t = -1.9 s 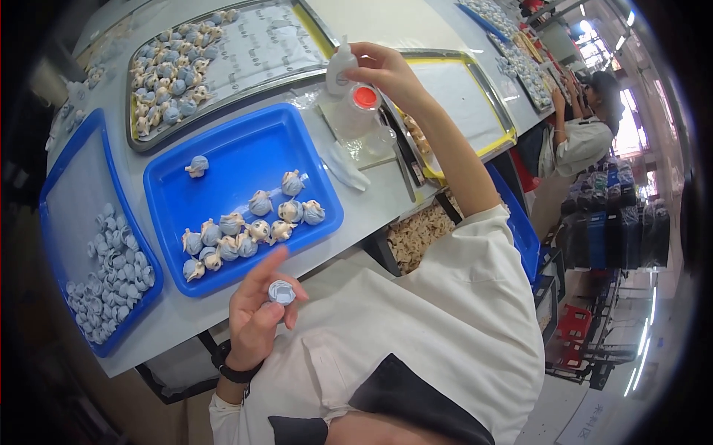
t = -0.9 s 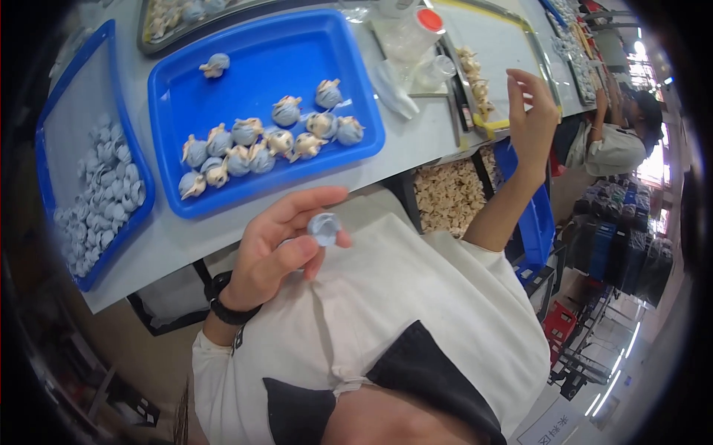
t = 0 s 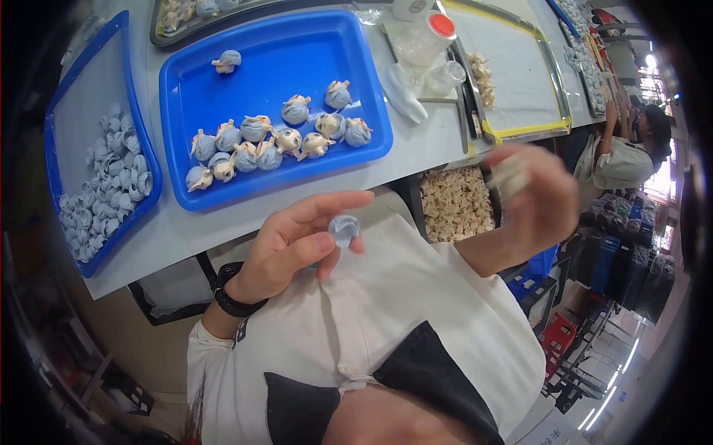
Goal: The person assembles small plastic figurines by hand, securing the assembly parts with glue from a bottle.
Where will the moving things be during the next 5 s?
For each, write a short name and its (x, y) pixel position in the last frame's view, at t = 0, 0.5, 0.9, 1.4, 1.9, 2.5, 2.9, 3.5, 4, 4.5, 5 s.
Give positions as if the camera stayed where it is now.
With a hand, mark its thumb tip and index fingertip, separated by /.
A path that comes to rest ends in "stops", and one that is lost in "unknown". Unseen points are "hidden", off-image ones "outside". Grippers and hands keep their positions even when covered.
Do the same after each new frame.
light blue figurine hair shell: (344, 230) (354, 235) (363, 278) (360, 287) (361, 272) (346, 258) (345, 250) (337, 248) (337, 249) (319, 230) (313, 239)
light blue figurine hair shell: hidden hidden hidden hidden hidden (317, 286) (314, 277) (310, 274) (308, 278) (282, 255) (276, 260)
beige figurine head: (510, 175) (363, 169) (377, 237) (367, 248) (381, 214) (474, 79) (467, 78) (456, 74) (465, 80) (342, 261) (327, 254)
left hand: (327, 235)/(359, 195) (339, 238)/(360, 172) (344, 279)/(362, 187) (344, 291)/(351, 202) (344, 280)/(352, 193) (329, 259)/(355, 228) (330, 252)/(354, 223) (321, 251)/(346, 222) (323, 254)/(345, 221) (318, 247)/(312, 201) (326, 249)/(300, 219)
right hand: (500, 179)/(520, 147) (367, 190)/(362, 147) (370, 220)/(374, 197) (359, 241)/(361, 218) (384, 198)/(391, 173) (471, 82)/(480, 65) (466, 79)/(473, 63) (465, 75)/(458, 56) (469, 84)/(476, 68) (353, 250)/(353, 235) (341, 253)/(331, 218)

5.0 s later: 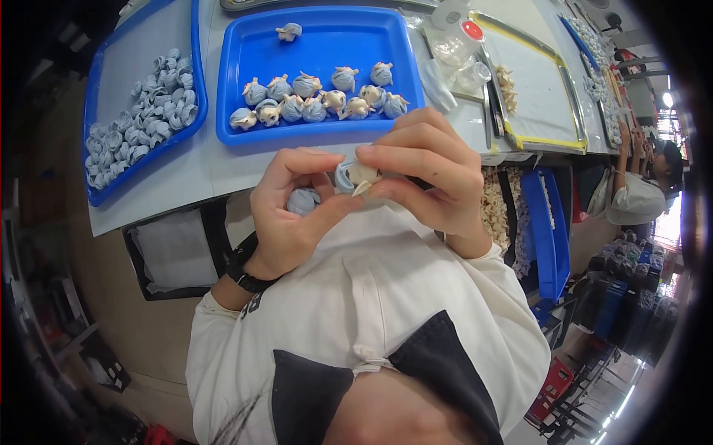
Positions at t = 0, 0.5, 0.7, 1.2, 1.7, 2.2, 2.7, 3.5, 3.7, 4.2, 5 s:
light blue figurine hair shell: (348, 176) (346, 177) (345, 178) (339, 210) (400, 72) (393, 85) stops
light blue figurine hair shell: (303, 201) (300, 206) (298, 206) (291, 216) (295, 206) (343, 188) (336, 187) (323, 186) (312, 189) (342, 173) (361, 192)
light blue figurine hair shell: hidden hidden hidden hidden hidden hidden hidden hidden hidden (333, 160) (338, 187)
beige figurine head: (364, 176) (362, 180) (361, 181) (352, 203) (406, 68) (398, 81) stops
beige figurine head: hidden hidden hidden hidden hidden (510, 107) (351, 219) (357, 181) (350, 178) (454, 82) (492, 78)
left hand: (356, 200)/(336, 162) (350, 200)/(333, 164) (347, 200)/(335, 167) (340, 225)/(327, 196) (303, 157)/(332, 189) (334, 181)/(367, 183) (366, 218)/(376, 186) (348, 192)/(349, 178) (341, 181)/(340, 165) (317, 159)/(340, 142) (361, 195)/(376, 180)
right hand: (372, 198)/(370, 153) (372, 201)/(370, 160) (369, 202)/(362, 158) (339, 259)/(326, 184) (397, 76)/(405, 59) (513, 107)/(519, 105) (362, 226)/(348, 209) (365, 208)/(359, 163) (358, 208)/(348, 157) (457, 95)/(473, 70) (498, 87)/(502, 71)

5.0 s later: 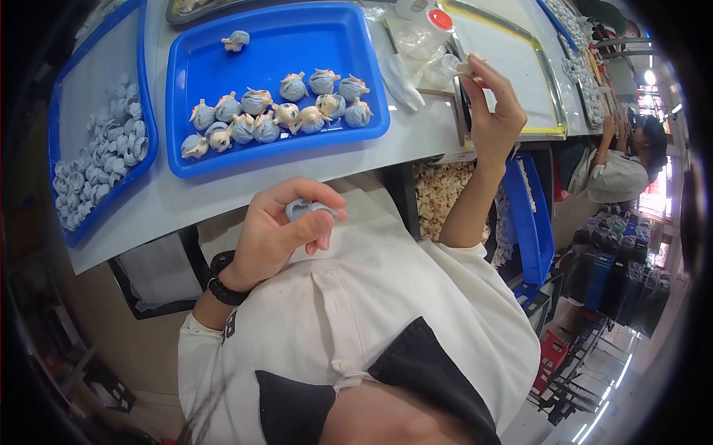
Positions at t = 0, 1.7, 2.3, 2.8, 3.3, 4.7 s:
light blue figurine hair shell: (322, 212) (318, 181) (298, 177) (293, 181) (294, 184) (372, 111)
light blue figurine hair shell: (297, 210) (278, 194) (260, 197) (254, 201) (258, 200) (282, 192)
beige figurine head: (463, 69) (413, 125) (308, 181) (307, 186) (308, 190) (388, 106)
left hand: (323, 217)/(338, 197) (300, 195)/(311, 154) (290, 194)/(289, 154) (287, 202)/(288, 162) (286, 199)/(292, 166) (257, 167)/(300, 157)
right hand: (470, 78)/(475, 61) (401, 147)/(426, 115) (324, 198)/(312, 169) (323, 206)/(313, 174) (318, 207)/(303, 178) (341, 126)/(350, 92)

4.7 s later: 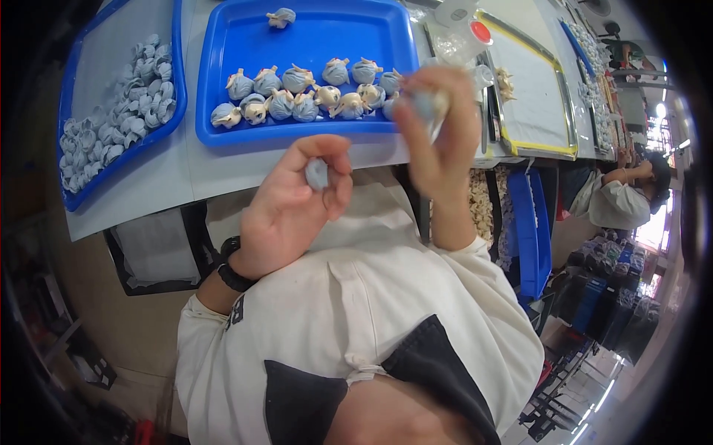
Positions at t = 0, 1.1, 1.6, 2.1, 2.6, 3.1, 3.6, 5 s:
light blue figurine hair shell: (422, 106) (363, 50) stops
light blue figurine hair shell: (317, 174) (356, 190) (356, 191) (353, 200) (355, 192) (355, 188) (350, 184) (340, 171)
beige figurine head: (438, 103) (372, 47) stops
beige figurine head: hidden (505, 97) (429, 158) (482, 122) (498, 77) (489, 73) (489, 74) (353, 178)
left hand: (295, 144)/(339, 141) (343, 195)/(366, 160) (351, 210)/(367, 167) (339, 198)/(364, 166) (342, 192)/(371, 165) (342, 188)/(368, 161) (333, 186)/(359, 152) (328, 188)/(336, 159)
right hand: (388, 116)/(399, 85) (508, 102)/(513, 103) (432, 167)/(436, 137) (489, 131)/(495, 95) (502, 83)/(505, 73) (496, 80)/(498, 65) (491, 78)/(492, 63) (344, 207)/(348, 151)

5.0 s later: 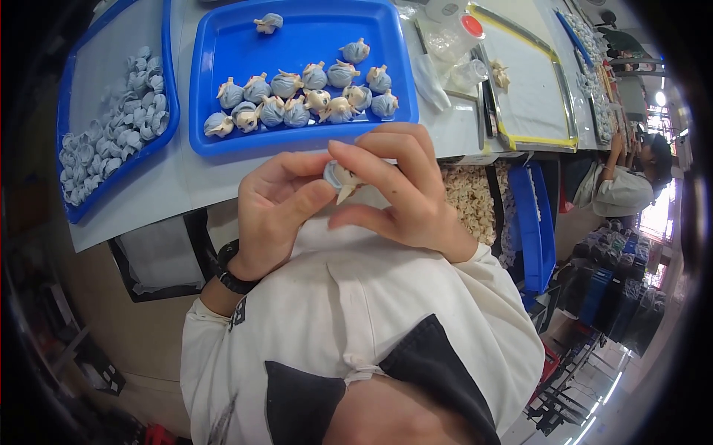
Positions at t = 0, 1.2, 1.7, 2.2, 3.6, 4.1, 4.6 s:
light blue figurine hair shell: (336, 175) (373, 61) stops
beige figurine head: (349, 181) (368, 53) stops
beige figurine head: hidden hidden (505, 85) (519, 84) (549, 93) stops
left hand: (322, 194)/(330, 164) (136, 64)/(136, 62) (135, 47)/(124, 67) (120, 47)/(119, 65) stops
right hand: (339, 212)/(340, 156) (535, 88)/(538, 69) (509, 91)/(514, 82) (521, 87)/(525, 81) (556, 96)/(548, 89) (559, 100)/(548, 91) (560, 101)/(550, 92)

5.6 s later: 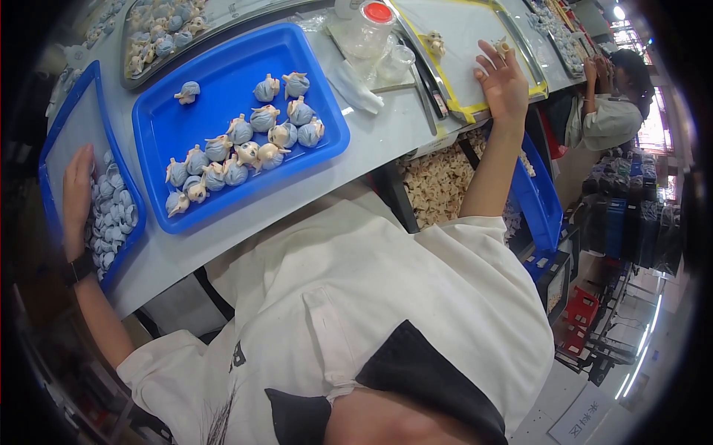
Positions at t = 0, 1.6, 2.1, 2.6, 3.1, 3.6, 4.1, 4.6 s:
beige figurine head: (502, 47) (506, 48) (507, 49) (508, 50) (521, 70) (481, 81) (552, 96) (541, 95)
left hand: (84, 149)/(90, 147) (84, 151)/(89, 146) (88, 153)/(94, 151) (86, 151)/(92, 160) (86, 155)/(89, 168) (93, 164)/(93, 171) (94, 160)/(90, 163) (80, 159)/(80, 159)
right hand: (512, 52)/(496, 45) (515, 52)/(500, 46) (517, 53)/(501, 46) (521, 55)/(505, 47) (523, 73)/(518, 68) (490, 79)/(493, 78) (567, 110)/(555, 80) (564, 104)/(535, 89)

